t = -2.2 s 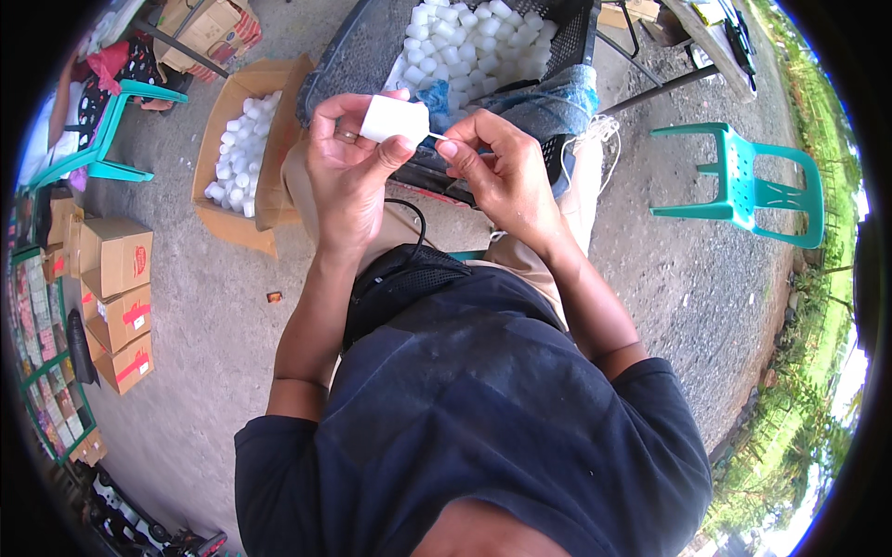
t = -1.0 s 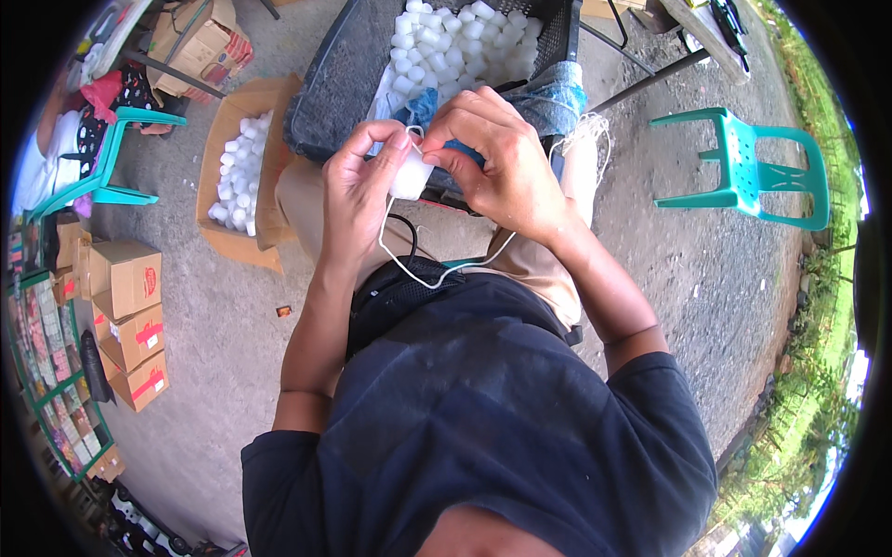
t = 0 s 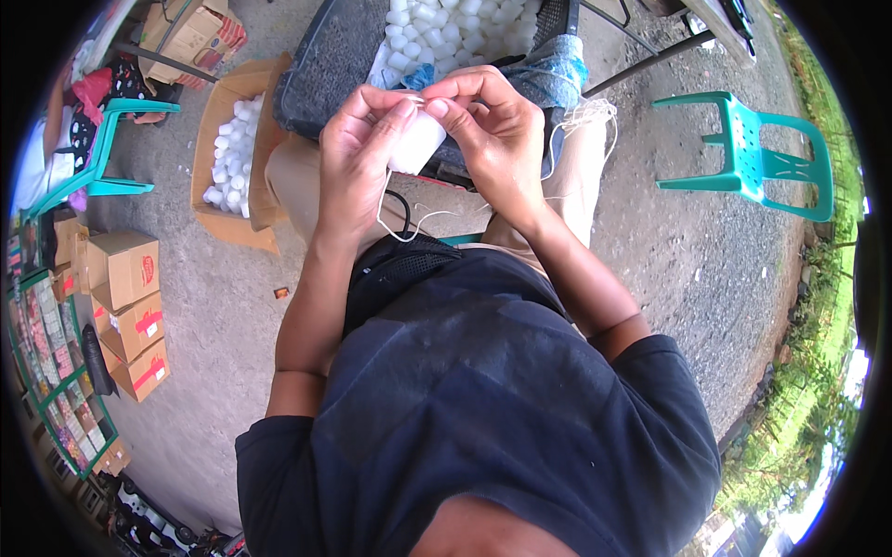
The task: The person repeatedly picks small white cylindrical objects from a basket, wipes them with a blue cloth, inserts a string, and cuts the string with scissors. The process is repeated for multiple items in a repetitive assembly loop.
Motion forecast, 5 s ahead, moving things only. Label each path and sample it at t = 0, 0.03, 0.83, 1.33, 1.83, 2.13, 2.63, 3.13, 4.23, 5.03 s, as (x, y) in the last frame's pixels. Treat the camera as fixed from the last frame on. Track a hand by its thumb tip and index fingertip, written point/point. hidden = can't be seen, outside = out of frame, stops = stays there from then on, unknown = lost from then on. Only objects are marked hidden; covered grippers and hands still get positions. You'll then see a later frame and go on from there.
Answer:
white cylindrical candle: (417, 142) (417, 143) (416, 145) (412, 150) (417, 163) (379, 50) (294, 83) (350, 120) (415, 127) (299, 53)
blue-handled scissors: hidden hidden hidden hidden hidden hidden hidden hidden (559, 50) (410, 169)
white string: (411, 234) (411, 235) (412, 231) (413, 232) (415, 251) (418, 161) (471, 194) (454, 193) (441, 210) (378, 125)
left hand: (408, 109)/(414, 104) (408, 107)/(413, 104) (412, 104)/(407, 99) (403, 110)/(397, 103) (391, 104)/(411, 99) (321, 37)/(335, 25) (288, 92)/(317, 64) (347, 132)/(354, 100) (410, 130)/(431, 119) (284, 65)/(307, 36)
right hand: (427, 107)/(430, 100) (427, 106)/(430, 99) (424, 106)/(427, 103) (416, 106)/(417, 105) (429, 113)/(433, 112) (392, 110)/(396, 105) (417, 80)/(408, 85) (492, 67)/(483, 58) (541, 83)/(550, 9) (404, 159)/(382, 169)

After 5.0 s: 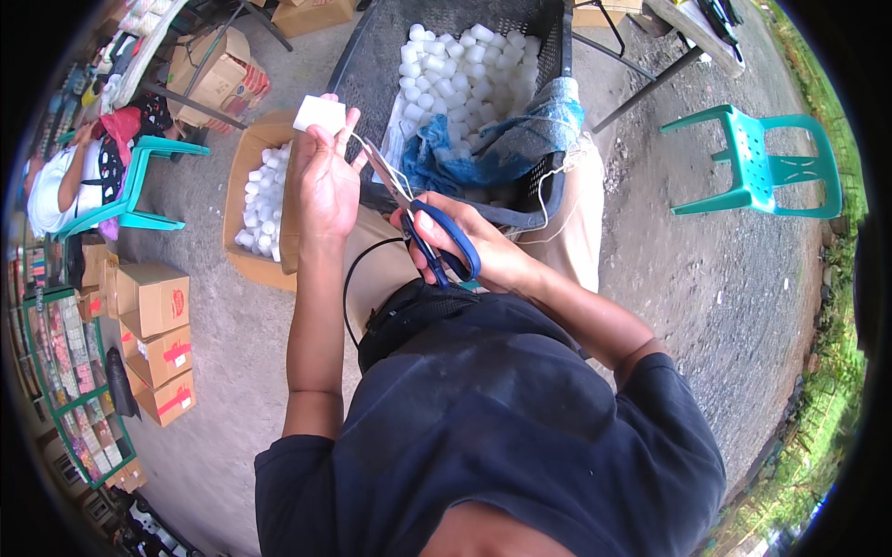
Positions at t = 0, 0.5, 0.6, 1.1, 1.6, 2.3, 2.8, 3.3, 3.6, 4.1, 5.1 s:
white cylindrical candle: (321, 117) (288, 131) (255, 140) (263, 235) hidden hidden hidden hidden hidden hidden hidden
white cylindrical candle: hidden hidden hidden hidden hidden (400, 58) (443, 78) (413, 99) (415, 99) (417, 101) (381, 105)
blue-handled scissors: (422, 223) (432, 125) (450, 68) (507, 108) stops
blue cloth: (495, 146) (495, 146) (495, 146) (447, 159) (493, 140) (481, 42) (502, 124) (493, 95) (465, 84) (472, 80) (500, 141)
white string: (397, 178) (431, 241) stops
left hand: (308, 129)/(326, 100) (279, 140)/(292, 119) (256, 142)/(263, 127) (267, 234)/(260, 232) (277, 230)/(271, 227) (375, 69)/(395, 64) (422, 87)/(420, 60) (410, 101)/(395, 78) (422, 105)/(401, 87) (390, 92)/(407, 78) (371, 96)/(401, 104)
right hand: (415, 216)/(399, 223) (411, 115)/(423, 127) (437, 71)/(459, 69) (425, 134)/(424, 128) (408, 127)/(406, 112) (406, 79)/(405, 37) (434, 105)/(446, 74) (474, 86)/(482, 52) (430, 90)/(430, 75) (432, 89)/(431, 54) (458, 114)/(450, 76)

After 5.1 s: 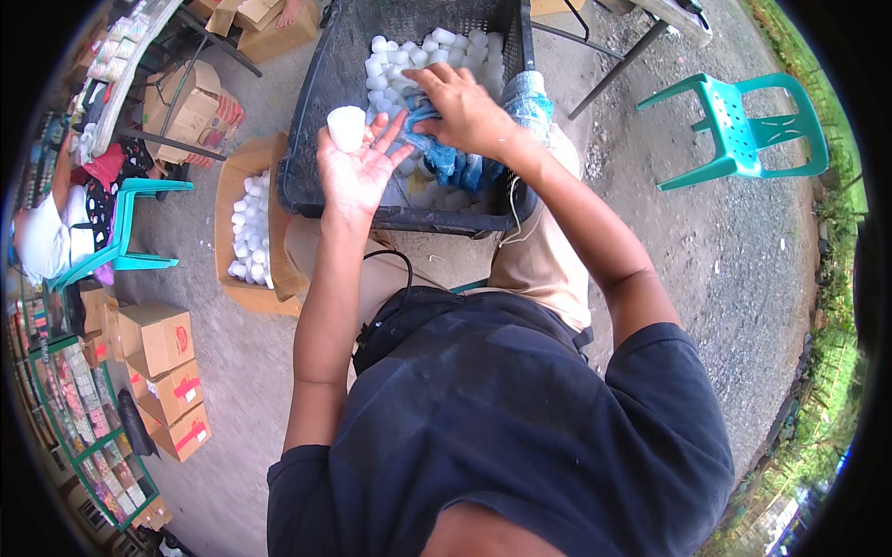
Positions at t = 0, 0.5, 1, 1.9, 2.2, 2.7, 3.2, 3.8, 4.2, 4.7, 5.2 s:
white cylindrical candle: (346, 128) (433, 208) (304, 234) (337, 227) (334, 173) (338, 179) (321, 175) (375, 191) (369, 211) (383, 211) (362, 204)
blue cloth: (460, 153) (484, 128) stops
white string: (513, 206) (505, 210) (444, 106) (476, 105) (467, 109) (466, 112) (368, 173) (424, 199) (402, 214) (410, 223) (404, 230)
left hand: (335, 120)/(365, 125) (466, 165)/(478, 164) (322, 189)/(333, 205) (337, 170)/(351, 197) (301, 161)/(323, 152) (300, 165)/(325, 155) (301, 168)/(318, 152) (396, 195)/(376, 167) (361, 189)/(364, 180) (379, 177)/(380, 179) (370, 174)/(359, 172)
right hand: (423, 126)/(409, 89) (494, 162)/(498, 159) (577, 42)/(576, 53) (381, 177)/(377, 167) (387, 179)/(385, 162) (380, 181)/(378, 161) (392, 178)/(399, 165) (396, 165)/(379, 152) (396, 139)/(401, 132) (407, 180)/(395, 173) (384, 174)/(387, 171)

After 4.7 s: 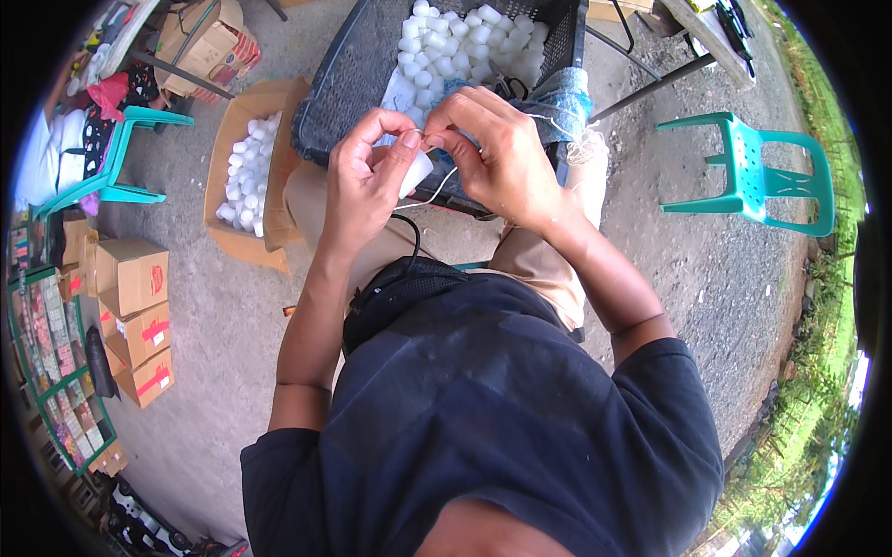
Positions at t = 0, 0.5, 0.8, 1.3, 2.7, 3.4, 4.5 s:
white cylindrical candle: (413, 170) (394, 157) (386, 162) (413, 190) (359, 120) (416, 141) (299, 79)
blue-handled scissors: (509, 91) (509, 91) (509, 91) (509, 91) outside (516, 82) (417, 192)
white string: (439, 188) (432, 194) (438, 193) (446, 238) (451, 123) (426, 179) (450, 107)
left hand: (417, 133)/(417, 136) (409, 128)/(399, 123) (414, 131)/(405, 126) (395, 130)/(401, 124) (353, 118)/(367, 106) (405, 133)/(428, 122) (284, 94)/(298, 56)
right hand: (446, 143)/(438, 132) (425, 131)/(428, 128) (429, 131)/(430, 130) (439, 157)/(437, 142) (456, 6)/outside (480, 113)/(481, 38) (410, 165)/(379, 195)

